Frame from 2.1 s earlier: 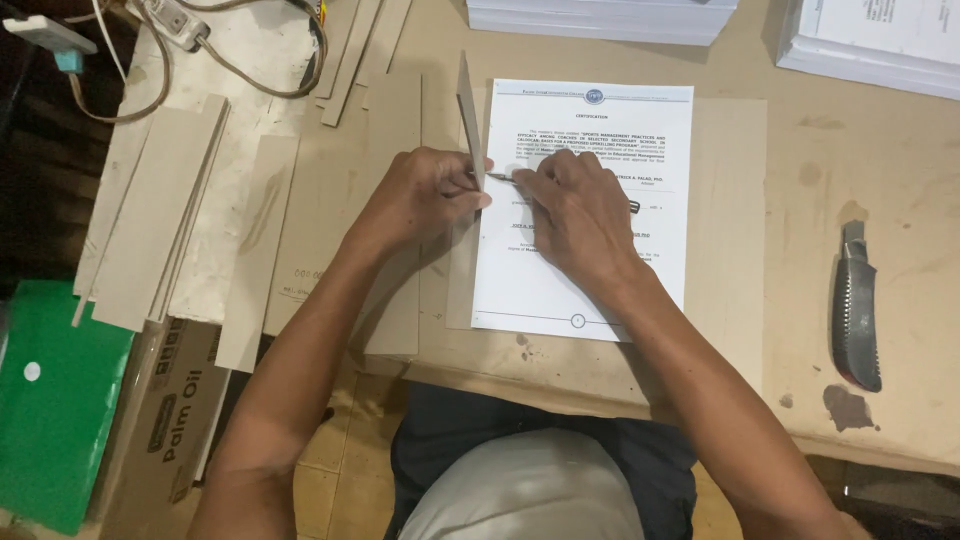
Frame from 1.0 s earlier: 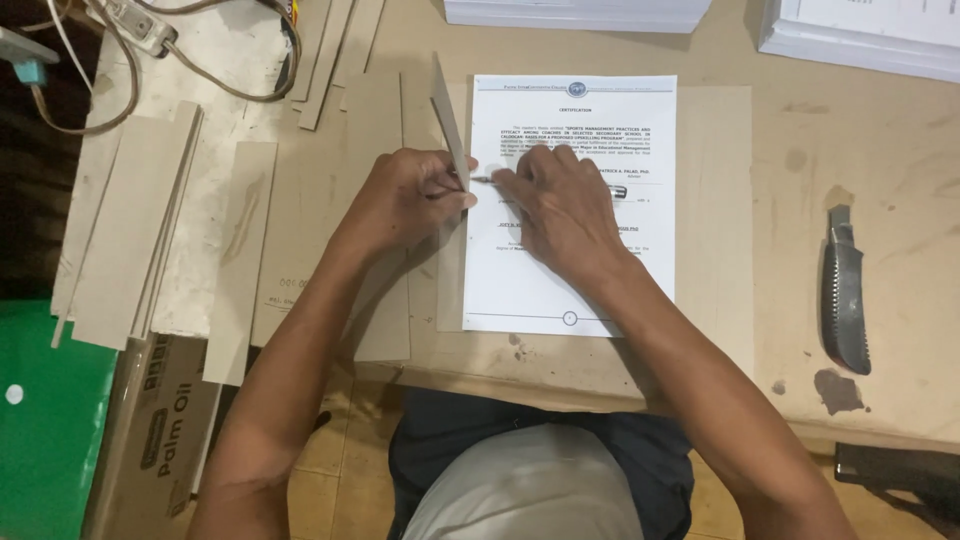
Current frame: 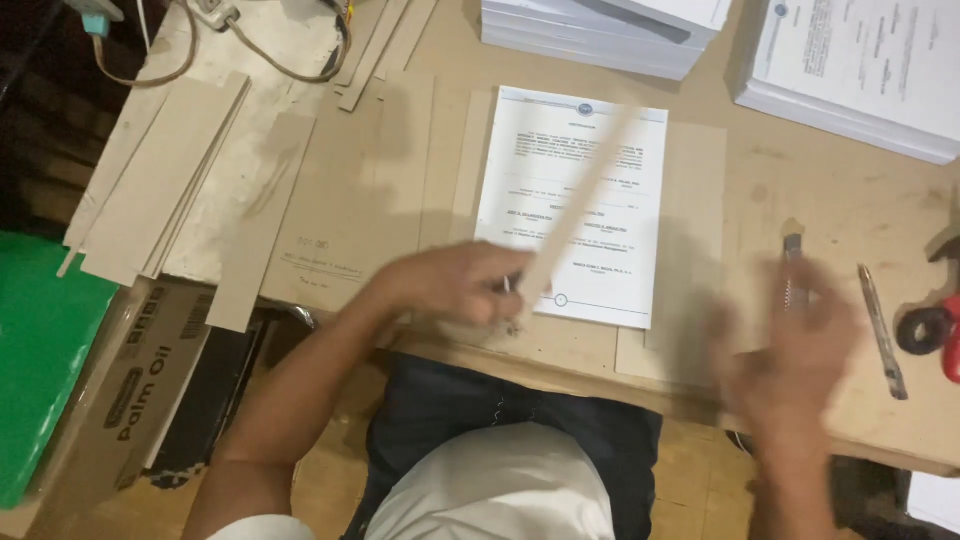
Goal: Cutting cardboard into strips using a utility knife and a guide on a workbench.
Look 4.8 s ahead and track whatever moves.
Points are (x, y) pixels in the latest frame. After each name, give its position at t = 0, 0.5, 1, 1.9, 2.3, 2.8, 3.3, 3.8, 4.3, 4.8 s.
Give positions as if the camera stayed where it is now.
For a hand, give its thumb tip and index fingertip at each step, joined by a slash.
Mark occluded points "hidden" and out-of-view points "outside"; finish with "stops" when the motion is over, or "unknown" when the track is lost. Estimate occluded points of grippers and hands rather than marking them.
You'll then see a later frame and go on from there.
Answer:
narrow cardboard strip with pen marks: (576, 213) (624, 312) (630, 306) (625, 308) (633, 309) (722, 366) (740, 387) (759, 395) (694, 330) (627, 309)
printed paper block with certification page: (570, 206) (570, 206) (569, 200) (563, 188) (574, 178) outside outside (593, 2) outside outside
left hand: (529, 309)/(534, 302) (507, 285)/(517, 264) (482, 221)/(463, 191) (504, 200)/(499, 188) (527, 189)/(538, 162) outside outside/(644, 31) outside (525, 255)/(521, 242) (273, 262)/(220, 239)
right hand: (728, 301)/(753, 287) (620, 346)/(636, 294) (615, 322)/(635, 282) (619, 328)/(637, 282) (631, 332)/(648, 289) (711, 378)/(735, 340) (728, 405)/(750, 370) (737, 413)/(772, 372) (697, 359)/(714, 315) (634, 337)/(642, 299)

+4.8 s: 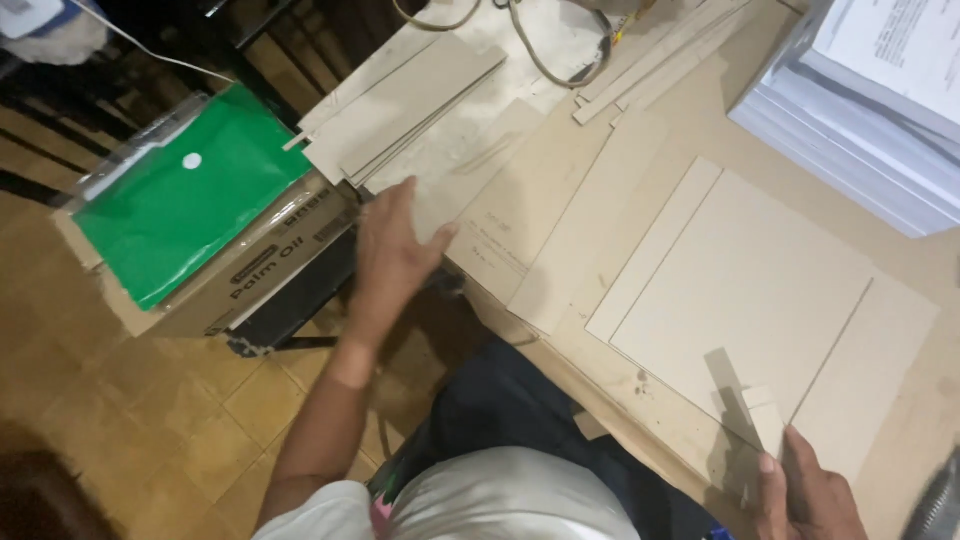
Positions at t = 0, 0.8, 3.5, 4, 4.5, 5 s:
narrow cardboard strip with pen marks: (768, 428) (730, 404) (855, 482) outside outside outside
stained cardboard strip: (468, 172) (461, 174) (798, 440) (909, 482) (895, 482) (918, 478)
wide cardboard strip: (402, 108) (402, 108) (451, 136) (672, 288) (677, 301) (652, 250)
left hand: (454, 222)/(418, 180) (411, 203)/(419, 193) (399, 190)/(397, 177) (633, 405)/(646, 396) (641, 420)/(662, 426) (568, 327)/(573, 295)
right hand: (767, 459)/(788, 426) (736, 439)/(746, 395) (804, 473)/(800, 459) outside/(886, 538) outside/(896, 536) (913, 537)/(914, 524)

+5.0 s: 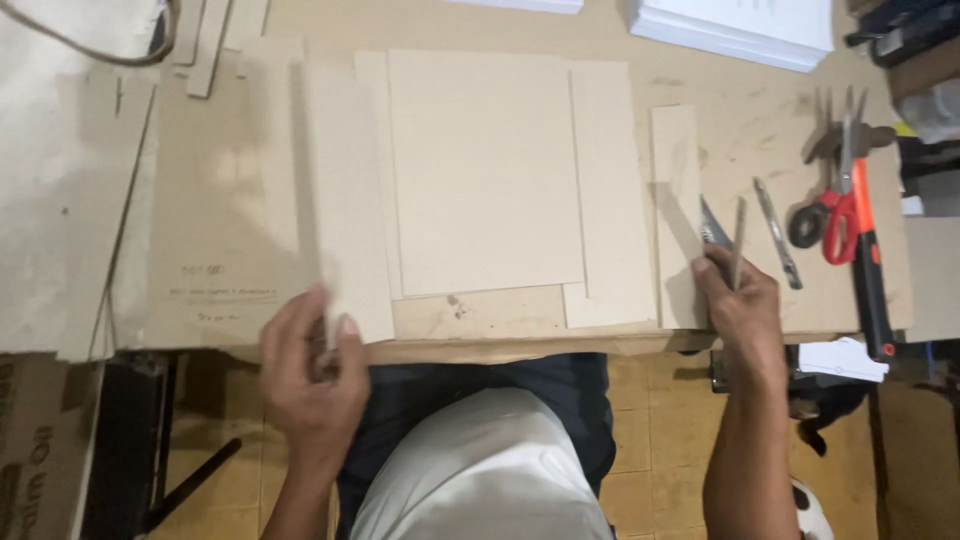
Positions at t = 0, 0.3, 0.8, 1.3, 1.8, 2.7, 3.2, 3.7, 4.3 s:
narrow cardboard strip with pen marks: (738, 252) (736, 250) (716, 249) (613, 266) (567, 244) (574, 289) (572, 291) (568, 295) (560, 306)
stained cardboard strip: (679, 216) (670, 215) (649, 213) (537, 236) (507, 224) (509, 261) stops
wide cardboard strip: (348, 202) (347, 217) (352, 215) (393, 211) (464, 289) (464, 284) (455, 277) stops
left hand: (346, 325)/(324, 295) (341, 328)/(309, 289) (347, 325)/(315, 286) (421, 349)/(380, 284) (451, 351)/(441, 344) (452, 220)/(440, 171) (458, 219)/(428, 173) stops
right hand: (697, 263)/(697, 249) (696, 259)/(690, 246) (680, 259)/(672, 246) (572, 288)/(570, 258) (556, 267)/(546, 240) (550, 308)/(552, 285) stops

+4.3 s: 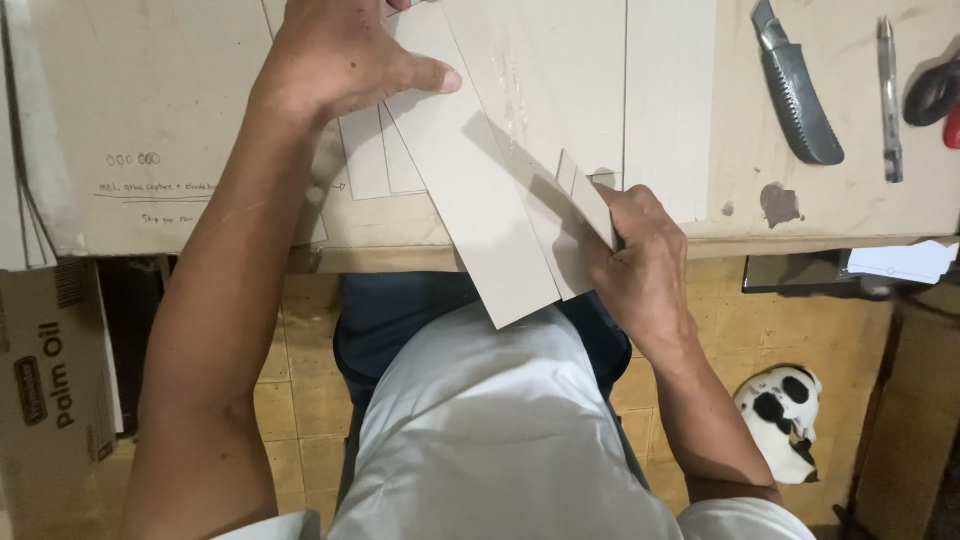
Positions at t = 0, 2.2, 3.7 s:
narrow cardboard strip with pen marks: (590, 207) (687, 234) (603, 194)
stained cardboard strip: (528, 143) (720, 52) (720, 52)
wide cardboard strip: (462, 168) (479, 124) (425, 141)
large cardboard sheet: (555, 67) (555, 67) (398, 162)
left hand: (460, 84)/(412, 20) outside (264, 54)/outside
right hand: (577, 217)/(582, 187) (698, 222)/(667, 204) (552, 214)/(556, 170)

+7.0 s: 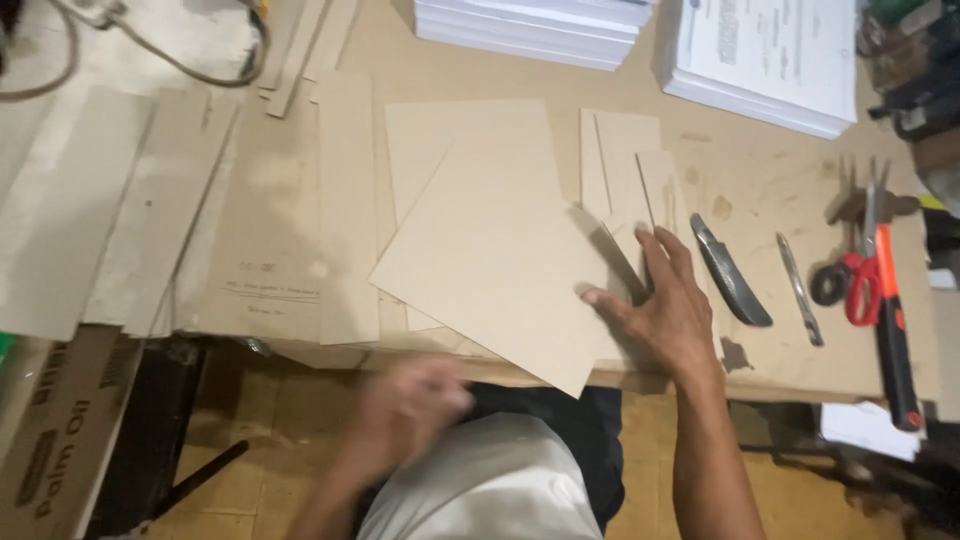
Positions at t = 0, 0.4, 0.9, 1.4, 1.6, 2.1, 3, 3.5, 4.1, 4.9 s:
narrow cardboard strip with pen marks: (630, 255) (637, 285) (752, 332) (754, 361) (636, 371) (620, 315) (633, 366) (638, 366) (646, 372) (692, 302)
stained cardboard strip: (665, 218) (665, 218) (718, 242) (684, 260) (524, 333) (475, 320) (524, 294) (516, 290) (504, 282) (636, 221)
large cardboard sheet: (502, 267) (496, 275) (468, 205) (490, 295) (491, 300) (496, 299) (507, 286) (503, 284) (502, 272) (457, 202)
left hand: (446, 387)/(447, 375) (458, 377)/(436, 348) (387, 275)/(370, 240) (410, 341)/(391, 358) (427, 266)/(395, 241) (429, 281)/(405, 246) (419, 291)/(389, 246) (419, 293)/(385, 249) (404, 247)/(385, 191) (514, 296)/(523, 257)
right hand: (593, 295)/(635, 233) (604, 300)/(614, 274) (717, 331)/(737, 313) (709, 361)/(700, 364) (618, 382)/(609, 364) (584, 333)/(590, 326) (600, 360)/(622, 336) (600, 355)/(615, 334) (608, 350)/(616, 341) (676, 314)/(695, 286)

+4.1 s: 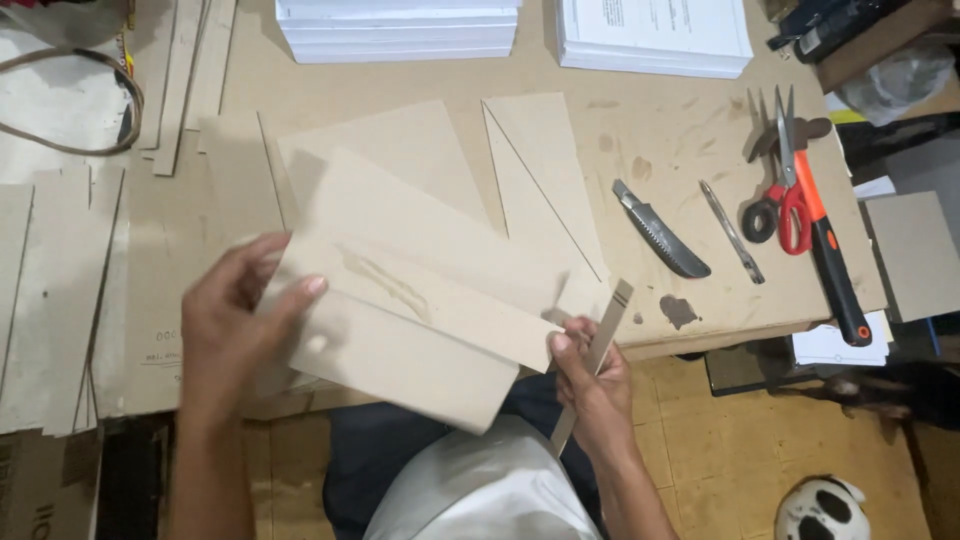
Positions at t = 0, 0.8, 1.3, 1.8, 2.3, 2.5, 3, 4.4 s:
narrow cardboard strip with pen marks: (597, 353) (637, 269) (499, 349) (540, 325) (574, 306) (594, 294) (574, 271) (461, 310)
stained cardboard strip: (420, 301) (563, 202) (484, 219) (484, 219) (484, 219) (484, 219) (522, 212) (537, 205)
large cardboard sheet: (427, 288) (373, 227) (373, 227) (373, 227) (373, 227) (366, 214) (367, 210) (345, 207)
broad cardboard offcut: (547, 187) (547, 187) (547, 187) (547, 187) (547, 187) (547, 187) (558, 191) (561, 212)
left hand: (316, 288)/(286, 234) (448, 308)/(449, 267) (308, 299)/(333, 274) (116, 329)/(83, 305) (223, 333)/(176, 306) (404, 343)/(352, 288) (372, 317)/(285, 244) (358, 299)/(240, 229)
right hand: (556, 339)/(564, 327) (624, 285)/(637, 253) (471, 369)/(474, 337) unknown

